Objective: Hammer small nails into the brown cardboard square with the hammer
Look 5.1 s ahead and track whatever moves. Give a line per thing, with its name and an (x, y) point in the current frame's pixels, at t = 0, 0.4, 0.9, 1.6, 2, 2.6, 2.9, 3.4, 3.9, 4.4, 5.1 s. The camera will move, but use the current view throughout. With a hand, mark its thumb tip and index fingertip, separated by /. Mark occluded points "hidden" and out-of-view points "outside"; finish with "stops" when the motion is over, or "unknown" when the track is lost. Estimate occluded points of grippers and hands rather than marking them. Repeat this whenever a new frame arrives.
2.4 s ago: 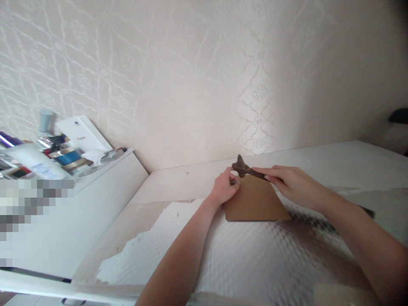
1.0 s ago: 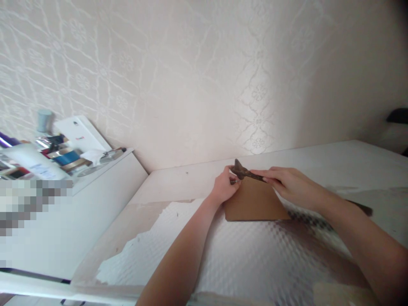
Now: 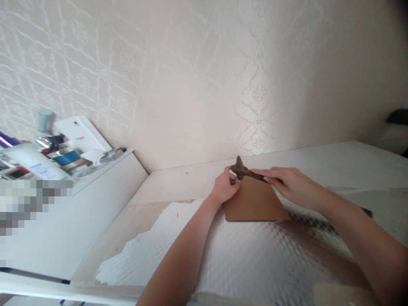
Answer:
hammer with dark wooden handle: (256, 176) (256, 177) (257, 178) (255, 174) (256, 175) (262, 166) (278, 168) (286, 168) (291, 172) stops
left hand: (238, 184)/(237, 173) (238, 184)/(237, 173) (238, 185)/(238, 172) (230, 181)/(234, 169) (229, 179)/(232, 168) (220, 173)/(225, 168) (211, 172)/(216, 169) (213, 175)/(217, 173) (211, 173)/(213, 171) (186, 173)/(182, 173) (185, 175)/(184, 176)
right hand: (268, 177)/(248, 171) (267, 178)/(248, 171) (266, 177)/(247, 171) (265, 177)/(247, 169) (265, 177)/(247, 170) (271, 171)/(259, 160) (280, 170)/(276, 162) (288, 169)/(286, 166) (244, 188)/(242, 178) stops

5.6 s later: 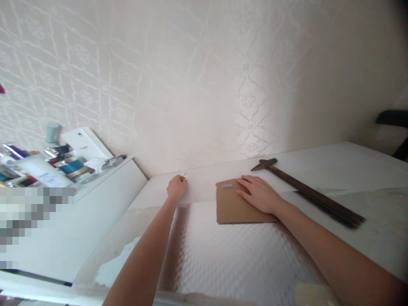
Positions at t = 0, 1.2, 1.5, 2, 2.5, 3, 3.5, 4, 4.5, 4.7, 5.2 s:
hammer with dark wooden handle: (282, 175) (282, 175) (282, 175) (282, 175) (280, 173) (268, 158) (249, 174) (248, 176) stops
small metal nail: (186, 179) (235, 181) (235, 182) (234, 183) (233, 183) (234, 182) (234, 183) (234, 184) (234, 184) hidden hidden
left hand: (185, 181)/(184, 180) (237, 180)/(236, 182) (236, 182)/(236, 183) (233, 185)/(238, 184) (233, 187)/(237, 185) (232, 188)/(236, 179) (233, 188)/(234, 177) stops
right hand: (238, 190)/(237, 181) (238, 191)/(236, 181) (238, 191)/(237, 181) (238, 191)/(236, 181) (280, 175)/(283, 168) (275, 163)/(266, 154) (259, 177)/(245, 171) (258, 178)/(243, 172) stops

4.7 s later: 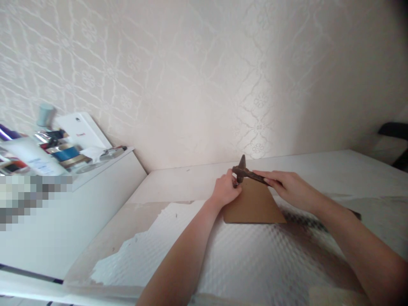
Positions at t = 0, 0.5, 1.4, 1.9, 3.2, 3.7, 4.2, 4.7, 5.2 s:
hammer with dark wooden handle: (258, 178) (257, 178) (257, 175) (257, 176) (283, 170) (286, 174) (290, 176) stops
small metal nail: (188, 170) (188, 170) (188, 170) (188, 170) (188, 170) (188, 170) (188, 169) (189, 168) (241, 176)
left hand: (238, 187)/(237, 179) (238, 187)/(237, 178) (238, 187)/(237, 176) (238, 187)/(237, 175) (223, 174)/(222, 167) (214, 174)/(217, 172) (187, 171)/(185, 166) (187, 170)/(188, 170) (239, 173)/(241, 173)
right hand: (266, 179)/(249, 173) (264, 179)/(249, 173) (265, 178)/(249, 172) (264, 178)/(249, 173) (286, 172)/(285, 163) (287, 177)/(288, 171) (245, 189)/(243, 181) stops

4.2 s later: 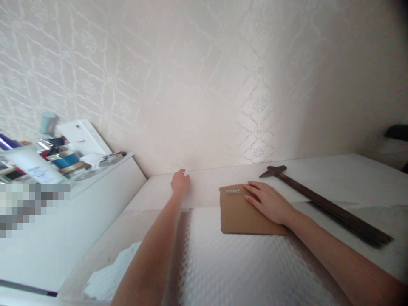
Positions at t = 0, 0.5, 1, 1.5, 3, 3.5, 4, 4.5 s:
hammer with dark wooden handle: (291, 183) (291, 183) (291, 183) (291, 183) (287, 179) (264, 177) (260, 184) (259, 184)
small metal nail: (188, 174) (189, 173) (242, 183) (243, 187) (242, 190) stops
left hand: (187, 176)/(185, 171) (187, 175)/(188, 175) (239, 179)/(241, 179) (240, 188)/(242, 188) (240, 192)/(243, 190) (241, 192)/(240, 183) stops
right hand: (246, 196)/(244, 187) (246, 196)/(243, 186) (246, 195)/(243, 186) (246, 195)/(242, 186) (291, 181)/(288, 174) (272, 179)/(263, 164) (268, 186)/(253, 177) (269, 186)/(252, 178)

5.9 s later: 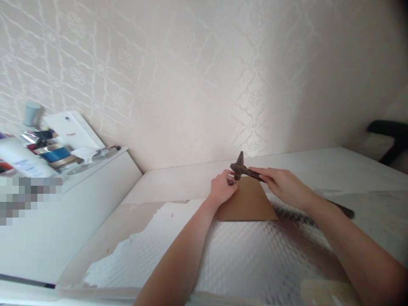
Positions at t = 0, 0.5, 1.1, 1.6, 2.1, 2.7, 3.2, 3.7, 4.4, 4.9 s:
hammer with dark wooden handle: (254, 174) (254, 177) (262, 178) (266, 179) (262, 180) (253, 174) stops

